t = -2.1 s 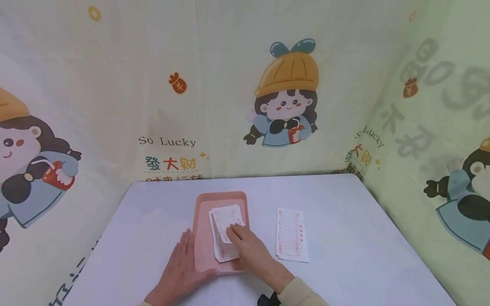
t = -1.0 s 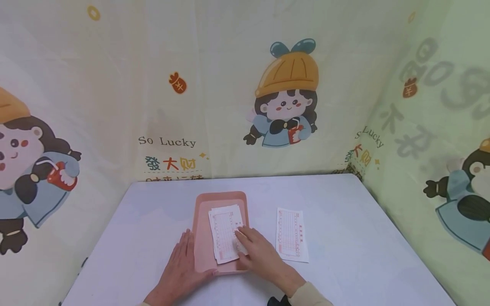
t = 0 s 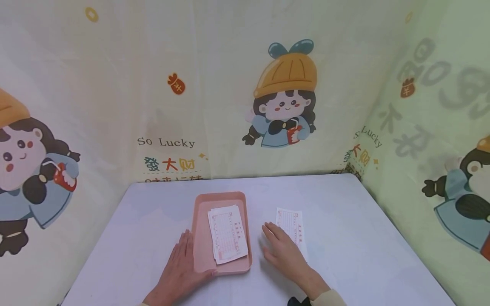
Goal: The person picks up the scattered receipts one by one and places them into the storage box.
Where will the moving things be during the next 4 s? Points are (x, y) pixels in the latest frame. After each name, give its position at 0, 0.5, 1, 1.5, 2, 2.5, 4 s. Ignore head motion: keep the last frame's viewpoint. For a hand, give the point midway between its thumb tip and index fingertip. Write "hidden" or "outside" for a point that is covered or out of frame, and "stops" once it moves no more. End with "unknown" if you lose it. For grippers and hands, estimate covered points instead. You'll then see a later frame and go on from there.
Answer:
right hand: (263, 239) (277, 244) (285, 251) (285, 252) (286, 252) (286, 254) (290, 242)

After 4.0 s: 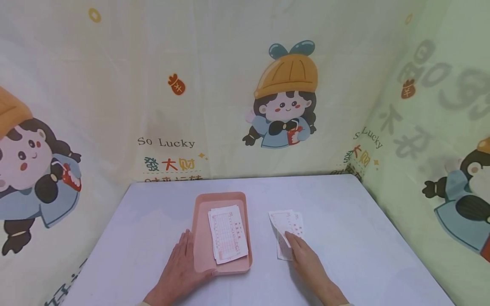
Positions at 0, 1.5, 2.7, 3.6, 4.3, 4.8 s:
white receipt with red print: (283, 229) (259, 221) (233, 230) (229, 234) stops
right hand: (290, 243) (261, 223) (226, 246) (241, 237) (266, 235) (278, 237)

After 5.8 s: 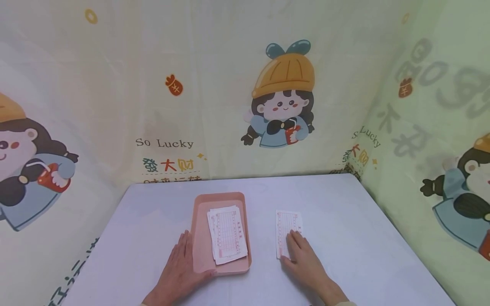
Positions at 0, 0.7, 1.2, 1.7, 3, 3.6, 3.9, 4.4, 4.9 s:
white receipt with red print: (289, 234) (289, 232) (289, 232) (290, 230) (288, 228) (280, 221) (271, 219) (251, 217) hidden
right hand: (286, 248) (285, 251) (289, 248) (290, 245) (291, 241) (283, 235) (274, 231) (252, 232) unknown

